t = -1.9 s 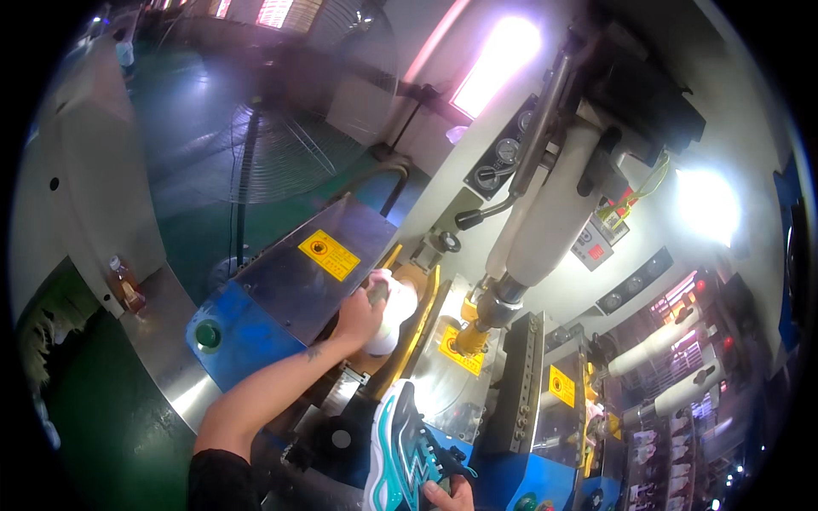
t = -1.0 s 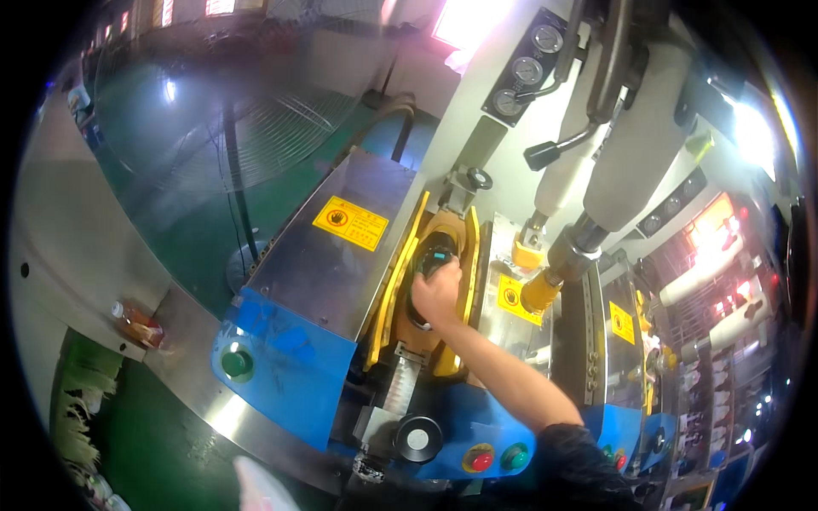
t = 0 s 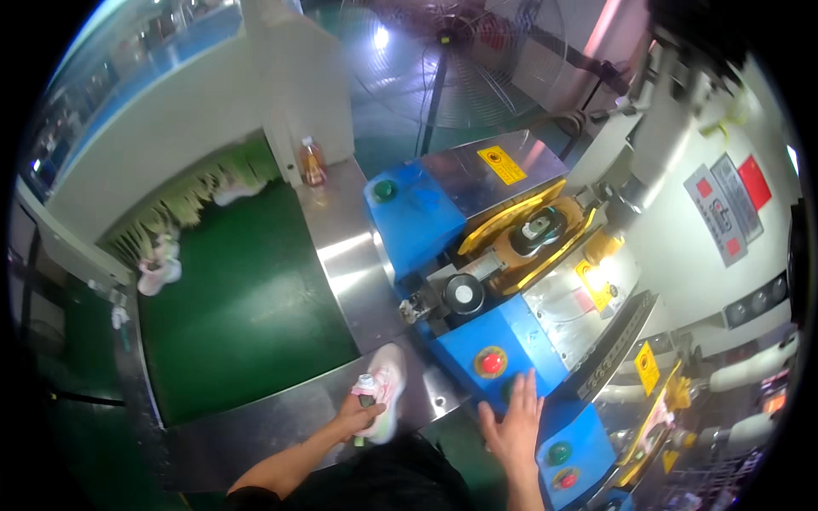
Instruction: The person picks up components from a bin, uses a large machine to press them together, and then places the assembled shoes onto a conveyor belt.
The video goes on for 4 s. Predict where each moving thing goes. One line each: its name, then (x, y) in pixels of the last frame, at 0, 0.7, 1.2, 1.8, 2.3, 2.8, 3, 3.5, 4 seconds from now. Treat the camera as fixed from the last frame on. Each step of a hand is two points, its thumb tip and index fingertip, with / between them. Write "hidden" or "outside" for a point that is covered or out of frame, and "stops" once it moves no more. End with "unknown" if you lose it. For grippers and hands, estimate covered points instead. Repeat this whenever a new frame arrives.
pink and white sneaker: (381, 391) (234, 437) stops
pink and white sneaker: (159, 277) (159, 277) (159, 277) (267, 393) (394, 506) outside outside (635, 498) (643, 436)
pink and white sneaker: (657, 416) (657, 416) (657, 416) (657, 416) (657, 416) (657, 416) (641, 429) outside hidden
left hand: (382, 412)/(367, 389) (238, 448)/(214, 439) (196, 359)/(182, 352) (194, 350)/(187, 342) outside/(416, 465) (624, 464)/(632, 428) (641, 433)/(644, 411) outside/(571, 489) outside/(352, 491)
right hand: (489, 414)/(521, 382) (358, 443)/(361, 430) (175, 288)/(170, 260) (278, 412)/(300, 397) outside/(404, 493) outside outside (637, 503)/(637, 490) (642, 428)/(650, 429)

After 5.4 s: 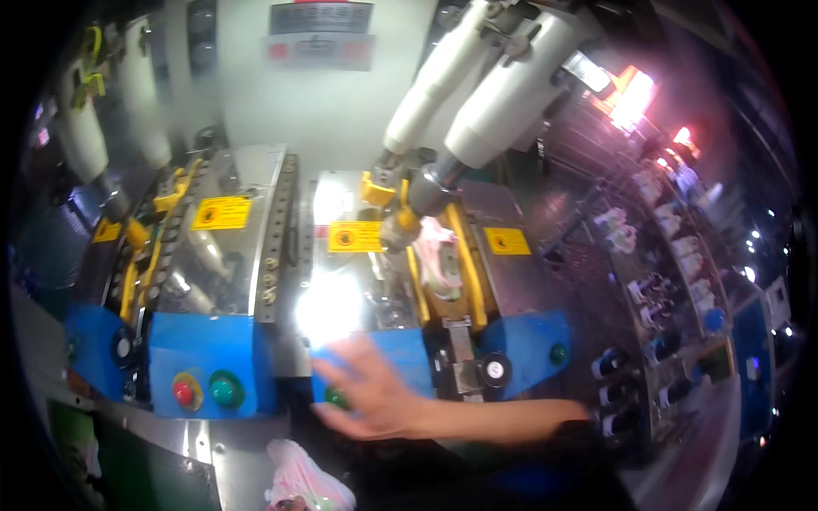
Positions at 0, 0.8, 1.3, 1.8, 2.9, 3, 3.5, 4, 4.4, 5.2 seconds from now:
pink and white sneaker: (307, 479) outside outside outside hidden hidden hidden hidden hidden hidden
left hand: (305, 498)/(295, 488) outside outside outside outside outside outside outside outside outside
right hand: (336, 402)/(327, 361) outside/(304, 509) outside outside outside outside unknown

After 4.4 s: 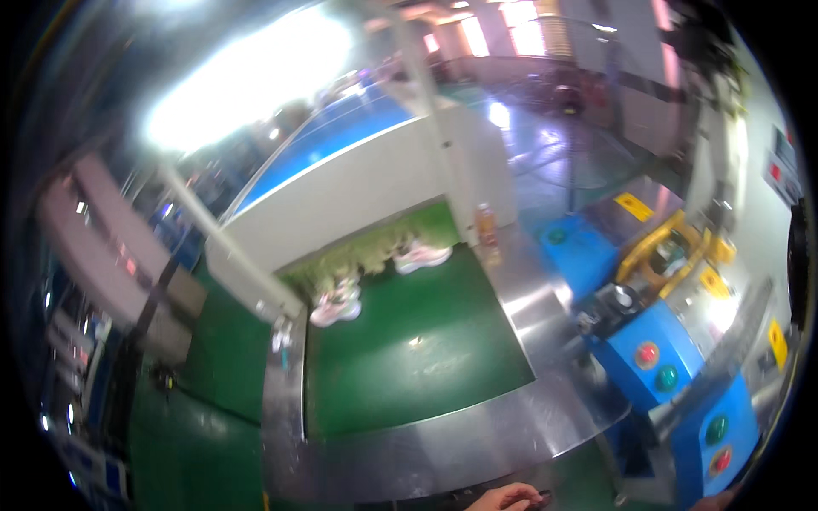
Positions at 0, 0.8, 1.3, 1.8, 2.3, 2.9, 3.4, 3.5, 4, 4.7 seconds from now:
black and teal sneaker: (667, 254) (667, 254) (667, 254) (667, 254) (667, 254) (699, 240) (509, 326) (529, 372) (577, 392) (594, 396)
pink and white sneaker: (422, 257) (422, 257) (426, 328) (421, 382) (626, 443) (684, 398) (694, 278) (704, 285) (700, 261) (701, 267)
left hand: (527, 499)/(535, 495) (383, 395)/(374, 385) (375, 380)/(363, 369) (398, 403)/(431, 402) (628, 354)/(619, 324) (685, 218)/(683, 223) (471, 348)/(473, 350) (488, 395)/(480, 393) (579, 416)/(564, 372) (616, 363)/(611, 338)
right hand: (663, 479)/(644, 471) (411, 303)/(404, 282) (419, 327)/(434, 312) (448, 468)/(483, 426) (626, 481)/(642, 464) (692, 404)/(696, 408) (703, 254)/(711, 267) (703, 254)/(710, 267) (689, 259)/(707, 252) (617, 286)/(622, 266)

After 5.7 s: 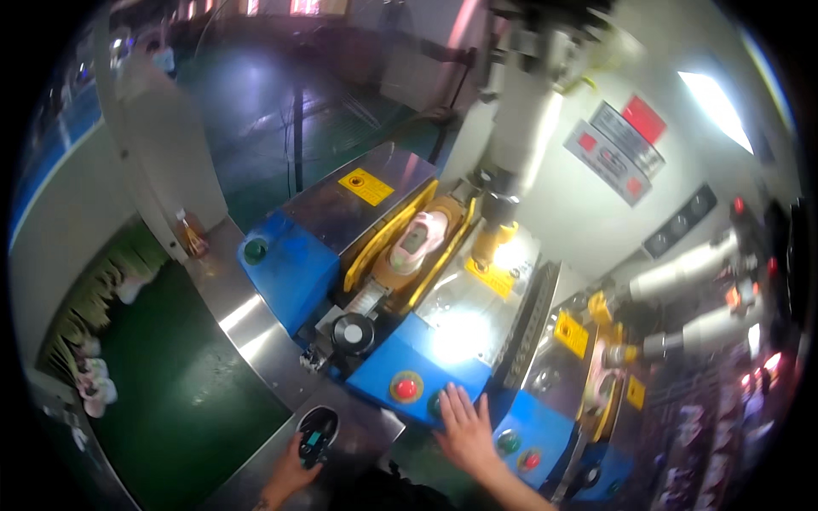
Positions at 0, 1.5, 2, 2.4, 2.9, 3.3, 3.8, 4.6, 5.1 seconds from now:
pink and white sneaker: (100, 396) (100, 396) (100, 396) (100, 396) (100, 396) (100, 396) (100, 396) (220, 485) outside
left hand: (320, 471)/(292, 433) outside unknown

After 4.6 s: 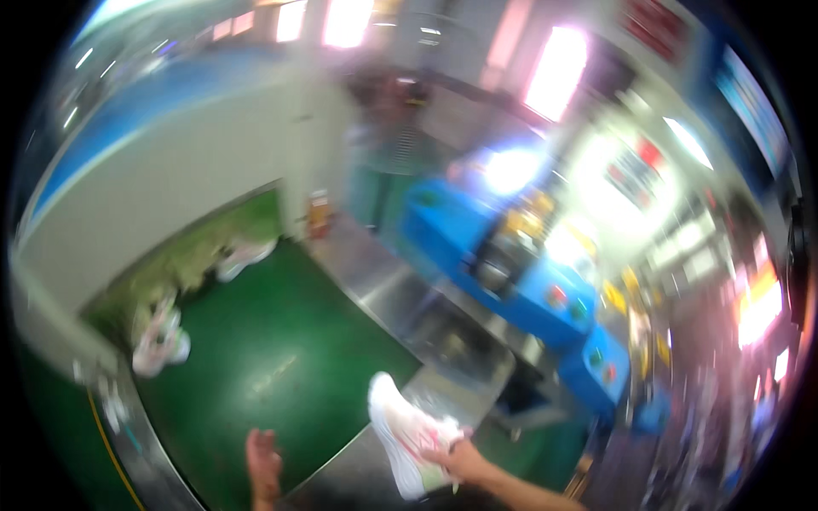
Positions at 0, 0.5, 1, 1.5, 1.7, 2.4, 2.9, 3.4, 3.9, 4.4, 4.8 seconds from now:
pink and white sneaker: hidden (659, 336) (621, 331) (659, 340) (597, 376) (542, 395) (505, 397) (398, 399) (407, 377) stops
pink and white sneaker: (412, 437) (577, 417) (650, 427) (652, 373) (634, 336) (636, 324) (641, 306) stops
pink and white sneaker: (245, 257) (245, 257) (245, 257) (245, 257) (245, 257) (245, 257) (245, 257) (245, 257) (245, 257) (243, 291) (329, 392)
left hand: (268, 458)/(249, 436) (561, 432)/(551, 406) (621, 337)/(611, 321) (637, 364)/(623, 350) (561, 433)/(538, 410) (502, 420)/(491, 417) (466, 429)/(453, 425) (411, 416)/(377, 407) (241, 419)/(220, 409) (222, 431)/(204, 422) (295, 389)/(317, 393)
right hand: (411, 457)/(409, 438) (582, 442)/(581, 419) (640, 460)/(651, 449) (654, 385)/(647, 380) (633, 332)/(629, 330) (623, 335)/(634, 330) (559, 348)/(568, 326) (484, 425)/(474, 413) (274, 344)/(269, 314) (259, 286)/(253, 270) (376, 398)/(344, 372)

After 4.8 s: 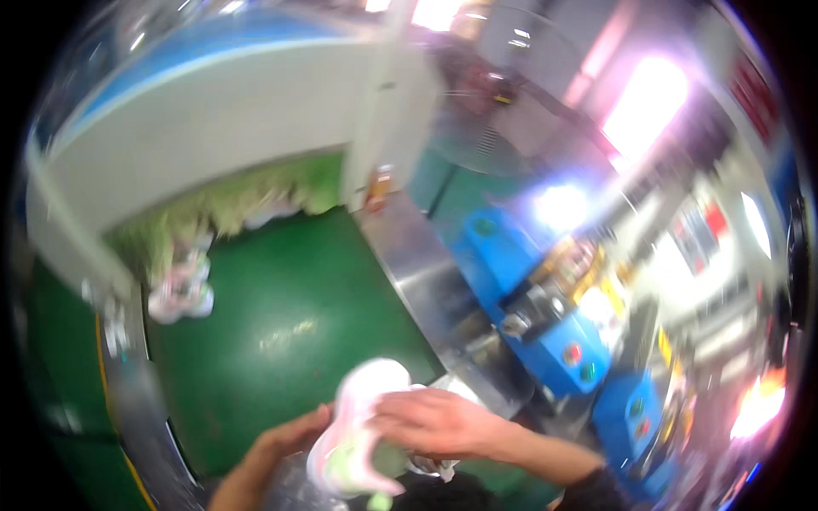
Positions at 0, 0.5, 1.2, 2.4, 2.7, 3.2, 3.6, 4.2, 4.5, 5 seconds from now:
pink and white sneaker: (454, 396) (454, 396) (454, 396) (454, 396) (454, 396) (454, 396) (468, 437) hidden hidden hidden
pink and white sneaker: (569, 266) (569, 266) (590, 259) (456, 334) (493, 379) (531, 499) outside outside hidden hidden
pink and white sneaker: (362, 428) (546, 421) (600, 362) (580, 270) (580, 270) (580, 270) hidden hidden hidden hidden
left hand: (320, 398)/(342, 403) (515, 420)/(507, 402) (593, 258)/(591, 252) (447, 356)/(429, 339) (499, 413)/(471, 389) (562, 501)/(553, 480) (420, 494)/(428, 484) outside unknown
right hand: (410, 444)/(387, 417) (554, 461)/(553, 439) (599, 391)/(600, 387) (583, 326)/(603, 302) (578, 399)/(593, 367) (529, 478)/(500, 490) (457, 455)/(472, 433) unknown

